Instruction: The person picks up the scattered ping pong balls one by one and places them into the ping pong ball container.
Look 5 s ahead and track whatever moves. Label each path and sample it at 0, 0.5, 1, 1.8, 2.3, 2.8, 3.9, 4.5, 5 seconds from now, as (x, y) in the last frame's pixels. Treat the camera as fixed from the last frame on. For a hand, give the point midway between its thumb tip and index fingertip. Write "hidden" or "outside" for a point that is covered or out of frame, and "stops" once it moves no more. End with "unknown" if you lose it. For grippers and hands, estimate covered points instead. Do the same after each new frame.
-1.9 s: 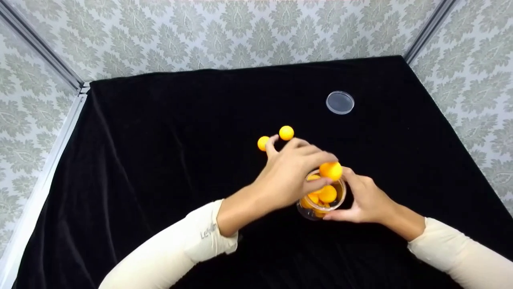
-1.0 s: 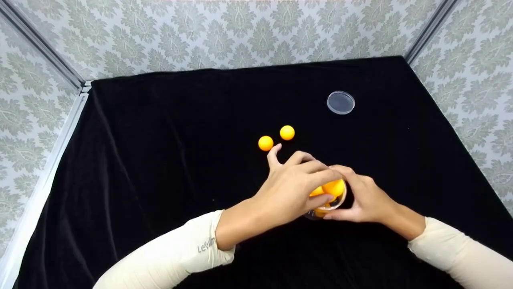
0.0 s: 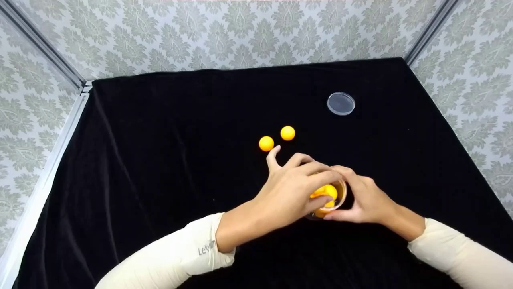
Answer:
orange ping pong ball: (266, 144) (266, 144) (266, 144) (267, 144) (268, 144) (278, 147) (316, 164) (334, 184) (336, 185)
left hand: (328, 184) (305, 154) (280, 140) (265, 142) (265, 142) (275, 146) (313, 164) (331, 183) (334, 184)

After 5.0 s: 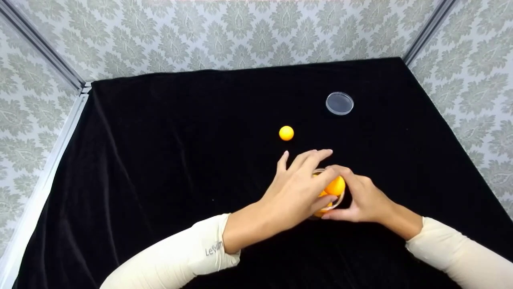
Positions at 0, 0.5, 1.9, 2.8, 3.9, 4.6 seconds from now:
orange ping pong ball: (286, 133) (286, 133) (286, 133) (287, 133) (290, 135) (294, 144)
left hand: (332, 183) (332, 183) (302, 128) (288, 125) (286, 133) (291, 143)

